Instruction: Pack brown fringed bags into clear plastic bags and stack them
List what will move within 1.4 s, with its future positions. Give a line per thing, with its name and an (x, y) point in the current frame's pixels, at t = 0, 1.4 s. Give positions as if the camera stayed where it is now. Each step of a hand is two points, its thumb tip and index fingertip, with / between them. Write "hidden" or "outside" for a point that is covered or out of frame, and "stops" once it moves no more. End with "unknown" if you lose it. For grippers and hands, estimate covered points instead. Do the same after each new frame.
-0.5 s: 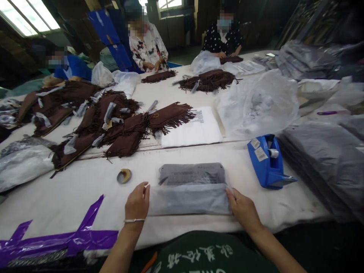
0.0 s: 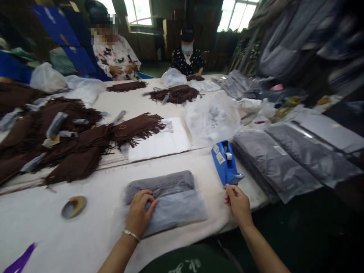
right hand: (230, 187)/(226, 189) (233, 190)/(243, 174)

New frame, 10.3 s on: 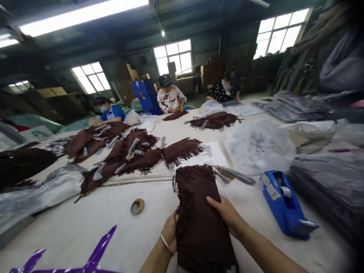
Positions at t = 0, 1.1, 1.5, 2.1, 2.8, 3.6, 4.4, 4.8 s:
brown fringed bag with tag: (200, 216) (209, 179) (209, 216) (207, 221) (209, 223) (211, 223) (212, 225) (215, 228)
right hand: (209, 196)/(201, 192) (214, 174)/(204, 171) (216, 231)/(198, 217) (205, 230)/(200, 214) (190, 237)/(185, 228) (192, 243)/(183, 227) (207, 265)/(186, 245) (207, 256)/(188, 243)

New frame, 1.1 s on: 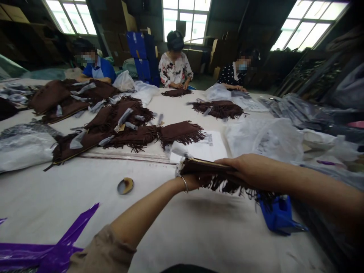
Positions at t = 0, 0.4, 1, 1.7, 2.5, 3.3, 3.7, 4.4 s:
brown fringed bag with tag: (219, 174) (206, 209) (205, 215) (208, 217) (209, 217) (208, 217) (212, 222) (211, 221)
left hand: (212, 181)/(216, 173) (169, 198)/(172, 188) (171, 225)/(174, 215) (166, 269)/(169, 270) (160, 214)/(170, 204) (149, 213)/(153, 212) outside outside
right hand: (230, 172)/(216, 165) (213, 225)/(196, 210) (201, 222)/(196, 205) (187, 230)/(181, 219) (187, 234)/(178, 218) (197, 253)/(179, 235) (198, 244)/(180, 231) (202, 260)/(181, 234)

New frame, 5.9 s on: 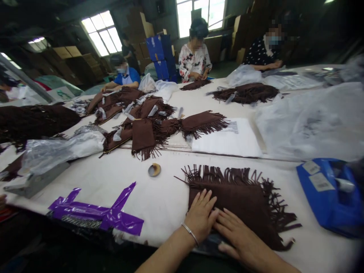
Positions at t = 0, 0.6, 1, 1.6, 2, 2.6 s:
brown fringed bag with tag: (233, 209) (245, 202) (266, 204) (246, 197) (238, 197) (233, 186)
left hand: (215, 213)/(216, 198) (247, 233)/(268, 219) (246, 233)/(275, 228) (210, 203)/(212, 194) (181, 185)/(182, 185) (210, 162)/(214, 170)
right hand: (222, 246)/(210, 219) (324, 257)/(285, 248) (295, 205)/(261, 191) (242, 209)/(239, 188) (291, 202)/(268, 190) (238, 163)/(232, 172)

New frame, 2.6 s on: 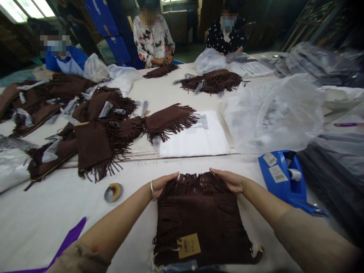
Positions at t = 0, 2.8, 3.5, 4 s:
brown fringed bag with tag: (200, 224) hidden (249, 213) (249, 213)
left hand: (180, 175)/(185, 184) (185, 149)/(182, 150) (191, 147)/(188, 144) (196, 145)/(192, 145)

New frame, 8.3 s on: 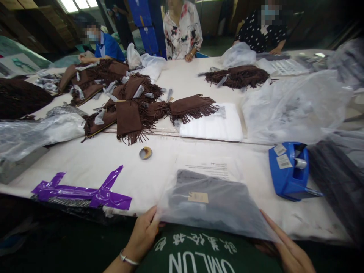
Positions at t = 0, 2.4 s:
brown fringed bag with tag: (208, 199) (206, 161)
clear plastic bag with printed text: (209, 199) (209, 173)
left hand: (162, 212)/(167, 212) (229, 214)/(236, 210)
right hand: (272, 234)/(263, 216) (245, 214)/(248, 197)

